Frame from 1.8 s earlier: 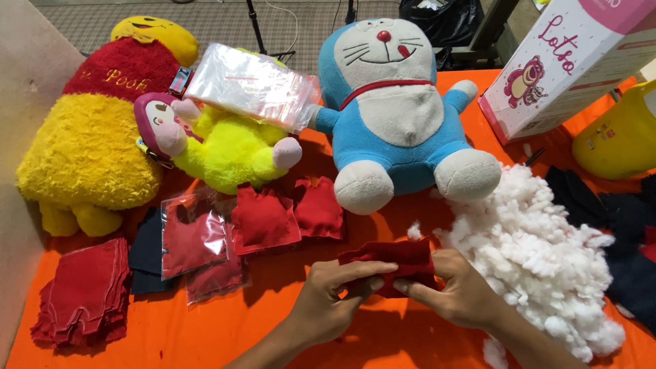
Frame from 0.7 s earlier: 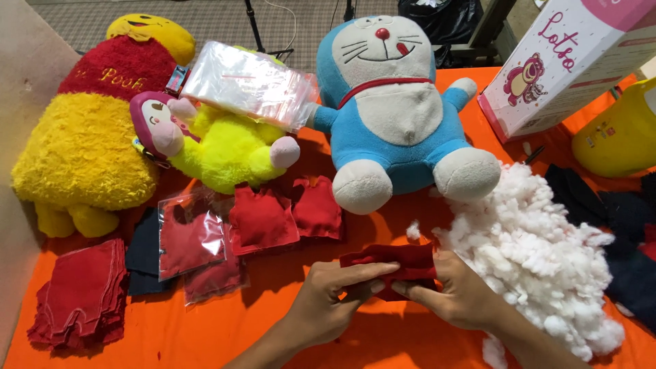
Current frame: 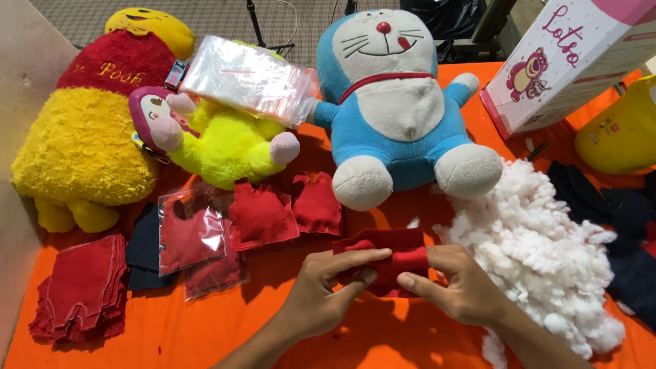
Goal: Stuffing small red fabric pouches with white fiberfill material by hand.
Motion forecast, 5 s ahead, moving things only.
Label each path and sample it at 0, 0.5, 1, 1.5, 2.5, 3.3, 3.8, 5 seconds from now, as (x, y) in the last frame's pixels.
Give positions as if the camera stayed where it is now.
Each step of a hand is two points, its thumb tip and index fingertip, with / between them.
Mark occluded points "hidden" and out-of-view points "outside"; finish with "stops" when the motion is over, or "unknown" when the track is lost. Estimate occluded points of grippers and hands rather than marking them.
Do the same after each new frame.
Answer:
red fabric pouch: (387, 262) (379, 262) (382, 266) (381, 266) (381, 267) (380, 271) (376, 270) (372, 254)
small white fiberfill tuft: (413, 222) hidden hidden hidden hidden hidden (407, 242) (406, 239)
left hand: (374, 272)/(389, 250) (369, 265)/(379, 251) (372, 267)/(381, 256) (372, 267)/(380, 258) (370, 264)/(380, 257) (384, 277)/(385, 259) (376, 271)/(376, 267) (365, 252)/(365, 248)
right hand: (399, 278)/(386, 268) (406, 264)/(392, 237) (428, 257)/(406, 238) (431, 250)/(405, 229) (442, 253)/(406, 226) (434, 249)/(407, 230) (422, 246)/(408, 221) (415, 244)/(415, 227)

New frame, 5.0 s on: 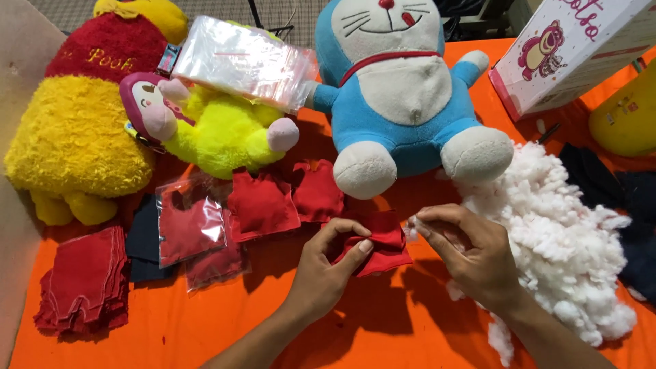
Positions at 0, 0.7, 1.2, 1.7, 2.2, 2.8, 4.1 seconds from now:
small white fiberfill tuft: (411, 229) (409, 210) (413, 225) (416, 221) (410, 239) hidden hidden
left hand: (368, 242)/(368, 237) (371, 244)/(371, 240) (369, 243)/(369, 240) (368, 241)/(368, 237) (372, 247)/(374, 234) (381, 260)/(384, 246) (368, 249)/(377, 228)
right hand: (420, 233)/(421, 215) (428, 220)/(417, 215) (425, 230)/(410, 213) (416, 232)/(416, 218) (411, 249)/(413, 234) (410, 249)/(417, 229) (413, 260)/(392, 241)

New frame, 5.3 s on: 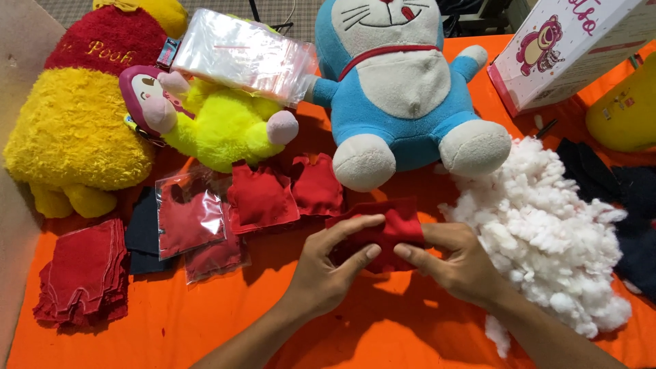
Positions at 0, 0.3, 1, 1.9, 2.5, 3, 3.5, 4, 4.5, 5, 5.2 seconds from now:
red fabric pouch: (383, 236) (391, 244) (389, 250) (396, 248) (393, 250) (393, 258) (392, 251) (386, 248) (386, 249) (392, 245) (395, 245)
left hand: (377, 248)/(383, 218) (387, 260)/(392, 226) (383, 255)/(390, 223) (387, 258)/(395, 226) (385, 261)/(393, 227) (387, 269)/(399, 239) (387, 265)/(396, 230) (372, 244)/(385, 219) (374, 241)/(388, 224) (380, 252)/(389, 215) (386, 259)/(394, 217)
right hand: (398, 251)/(387, 230) (393, 271)/(389, 278) (391, 275)/(389, 280) (402, 270)/(404, 272) (396, 276)/(397, 272) (400, 285)/(403, 293) (392, 281)/(397, 286) (390, 288)/(391, 280) (393, 289)/(390, 280) (397, 279)/(386, 259) (397, 270)/(396, 269)

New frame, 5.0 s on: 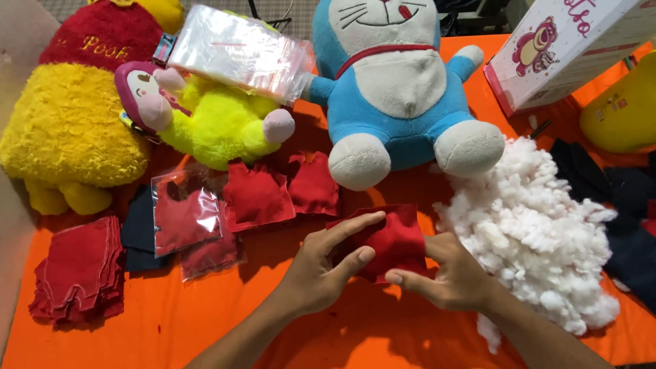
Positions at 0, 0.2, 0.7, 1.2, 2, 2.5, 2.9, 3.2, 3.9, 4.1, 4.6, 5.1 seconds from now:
red fabric pouch: (384, 243) (387, 244) (383, 244) (387, 251) (398, 247) (395, 246) (391, 253) (370, 223) (378, 251) (375, 249) (365, 230) (369, 231)
left hand: (372, 250)/(382, 214) (377, 257)/(385, 216) (373, 256)/(382, 217) (378, 264)/(392, 224) (376, 261)/(398, 247) (377, 262)/(394, 246) (390, 278)/(409, 256) (359, 242)/(372, 215) (374, 249)/(380, 234) (370, 246)/(375, 233) (349, 224)/(351, 219) (353, 222)/(357, 217)
right hand: (388, 277)/(379, 257) (389, 268)/(388, 267) (393, 264)/(385, 263) (384, 286)/(382, 280) (394, 273)/(377, 258) (388, 268)/(377, 255) (388, 279)/(398, 281) (442, 225)/(428, 214) (389, 255)/(382, 244) (387, 253)/(382, 244) (416, 220)/(407, 209) (404, 231)/(406, 223)

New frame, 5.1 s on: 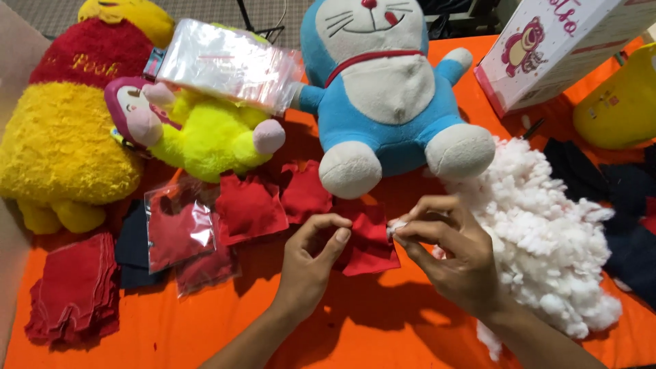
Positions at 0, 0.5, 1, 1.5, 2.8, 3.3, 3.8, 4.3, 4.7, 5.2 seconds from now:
red fabric pouch: (363, 239) (374, 249) (387, 275) (383, 272) (392, 280) (392, 285) (393, 282) stops
left hand: (347, 231)/(350, 225) (358, 240)/(362, 235) (386, 282)/(396, 267) (377, 273)/(388, 256) (383, 285)/(391, 262) (375, 286)/(384, 264) (382, 286)/(395, 264) (384, 287)/(396, 265) (387, 290)/(401, 265) (379, 281)/(388, 264)
right hand: (398, 238)/(399, 230) (395, 243)/(405, 240) (387, 272)/(416, 271) (394, 264)/(403, 270) (380, 273)/(413, 273) (392, 282)/(369, 268) (385, 281)/(375, 270) (382, 272)/(399, 279) (383, 277)/(391, 274) (391, 277)/(407, 279)

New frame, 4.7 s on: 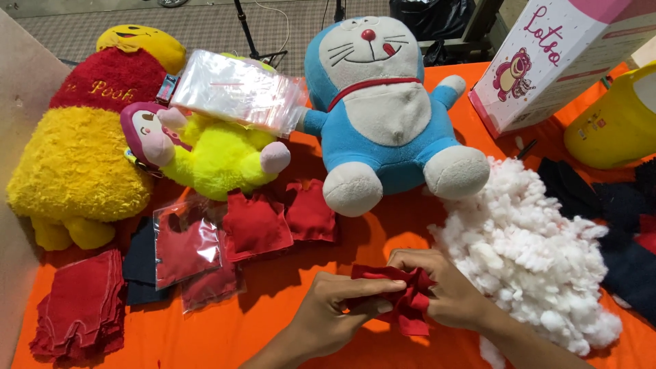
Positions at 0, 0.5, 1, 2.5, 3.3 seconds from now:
red fabric pouch: (395, 296) (394, 294) (369, 264) (362, 266) (354, 266)
left hand: (390, 306)/(403, 281) (382, 296)/(391, 280) (355, 263)/(354, 240) (346, 259)/(353, 241) (355, 265)/(348, 240)
right hand: (386, 293)/(394, 290) (394, 292)/(409, 294) (387, 289)/(382, 272) (422, 224)/(428, 199) (401, 246)/(391, 227)

